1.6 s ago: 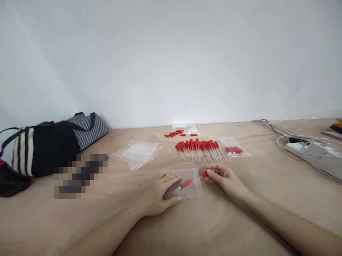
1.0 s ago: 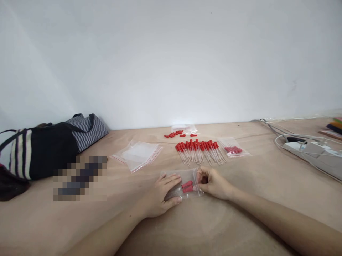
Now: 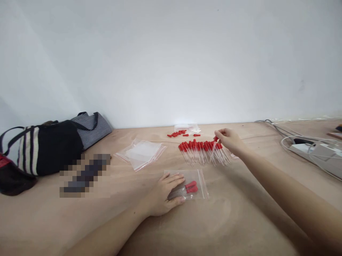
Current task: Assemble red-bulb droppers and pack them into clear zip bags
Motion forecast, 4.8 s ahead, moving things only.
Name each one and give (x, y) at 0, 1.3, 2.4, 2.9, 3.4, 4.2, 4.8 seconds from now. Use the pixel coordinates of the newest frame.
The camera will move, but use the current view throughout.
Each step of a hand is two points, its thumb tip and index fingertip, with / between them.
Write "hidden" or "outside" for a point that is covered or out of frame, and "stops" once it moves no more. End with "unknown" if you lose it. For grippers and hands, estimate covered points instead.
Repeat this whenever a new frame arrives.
red-bulb dropper: (214, 147) (185, 179) hidden hidden hidden hidden hidden
red-bulb dropper: hidden hidden (202, 147) (214, 165) (195, 174) (183, 177) (182, 178)
left hand: (184, 201)/(187, 181) (184, 199)/(186, 174) (184, 201)/(185, 176) (183, 198)/(184, 175) stops
right hand: (215, 133)/(215, 137) (198, 177)/(195, 170) (200, 133)/(201, 138) (220, 155)/(221, 161) (204, 172)/(205, 166) (195, 173)/(191, 172) (193, 175)/(192, 171)

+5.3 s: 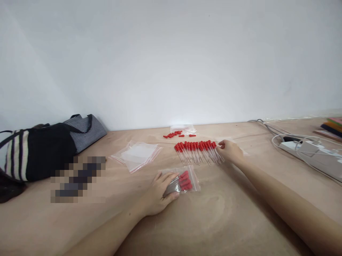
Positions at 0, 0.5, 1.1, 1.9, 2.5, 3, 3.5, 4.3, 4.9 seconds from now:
clear zip bag: (181, 181) (181, 181) (181, 180) (181, 180) (180, 180) (180, 181) (180, 181) (175, 181) (173, 176)
red-bulb dropper: hidden hidden (209, 164) (200, 170) (185, 175) (179, 178) hidden hidden hidden

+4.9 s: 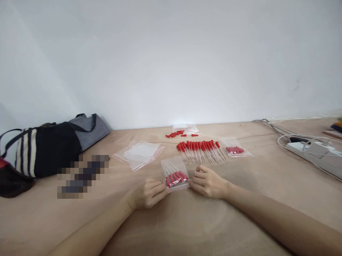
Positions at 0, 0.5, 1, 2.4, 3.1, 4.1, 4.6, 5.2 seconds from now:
clear zip bag: (175, 175) (175, 171) (175, 168) (175, 166) (234, 146) (237, 147) stops
clear zip bag: hidden hidden hidden hidden (142, 152) (143, 152) (144, 149) (149, 147)
left hand: (165, 191)/(167, 191) (169, 187)/(170, 190) (176, 182)/(178, 183) (174, 180)/(165, 184) (160, 164)/(158, 159) (149, 160)/(150, 163) (155, 154)/(153, 155) (163, 154)/(161, 156)
right hand: (192, 183)/(192, 187) (185, 183)/(190, 185) (181, 182)/(184, 184) (185, 172)/(178, 170) (244, 150)/(241, 150) (207, 172)/(204, 172) (202, 179)/(197, 176) (202, 179)/(197, 177)

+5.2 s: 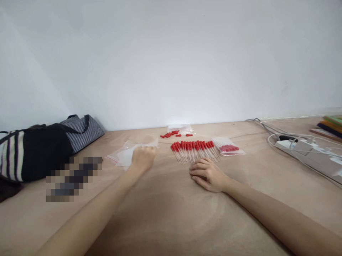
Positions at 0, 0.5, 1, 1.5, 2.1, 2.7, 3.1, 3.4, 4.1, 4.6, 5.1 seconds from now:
clear zip bag: (142, 148) (171, 175) (170, 181) (173, 181) (171, 181) (171, 181) (171, 181) (172, 181) (175, 184) stops
red-bulb dropper: hidden hidden hidden hidden hidden (212, 152) (201, 159) (188, 171) (182, 186) (176, 187) (175, 189)
left hand: (156, 155)/(154, 157) (182, 196)/(180, 167) (186, 193)/(179, 172) (185, 201)/(183, 166) (183, 195)/(182, 169) (183, 197)/(182, 169) (183, 197)/(181, 169) (183, 196)/(181, 169) (175, 201)/(177, 175) (173, 199)/(175, 177) (173, 199)/(175, 177)
right hand: (194, 179)/(190, 177) (194, 182)/(189, 179) (194, 205)/(181, 188) (198, 215)/(181, 197) (208, 152)/(211, 153) (206, 149)/(207, 150) (200, 154)/(204, 143) (191, 170)/(190, 167) (190, 186)/(191, 182) (185, 190)/(192, 180) (188, 189)/(191, 179)

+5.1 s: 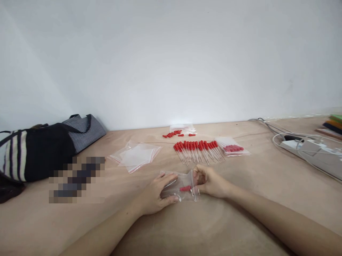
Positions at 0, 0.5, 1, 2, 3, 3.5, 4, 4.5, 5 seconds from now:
red-bulb dropper: hidden (210, 150) (211, 150) (207, 167) (180, 184) (180, 184) hidden hidden hidden
red-bulb dropper: hidden hidden hidden hidden hidden (207, 153) (190, 179) (186, 181) (208, 168)
left hand: (177, 200)/(178, 177) (177, 194)/(180, 175) (177, 195)/(180, 176) (177, 195)/(179, 175) (177, 194)/(179, 174) (177, 194)/(180, 175) (177, 194)/(177, 169) (178, 183)/(181, 182) (176, 188)/(180, 174)
right hand: (192, 190)/(195, 180) (201, 143)/(203, 141) (202, 143)/(203, 143) (216, 159)/(215, 159) (201, 163)/(199, 165) (205, 154)/(208, 161) (201, 175)/(201, 177) (194, 184)/(191, 182) (207, 167)/(199, 168)

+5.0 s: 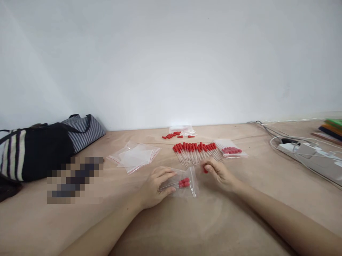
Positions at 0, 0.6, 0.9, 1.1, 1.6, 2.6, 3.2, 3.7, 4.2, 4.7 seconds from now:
red-bulb dropper: (206, 170) (206, 177) (211, 168) (210, 171) (194, 182) (180, 187) hidden hidden hidden hidden
red-bulb dropper: hidden hidden hidden hidden hidden (205, 156) (191, 158) (187, 177) (200, 172) (208, 162)
right hand: (206, 168)/(197, 170) (206, 177)/(202, 180) (215, 168)/(215, 172) (214, 169)/(214, 173) (198, 185)/(194, 186) (204, 159)/(206, 161) (200, 166)/(204, 172) (190, 179)/(196, 175) (193, 162)/(188, 156) (213, 154)/(216, 153)

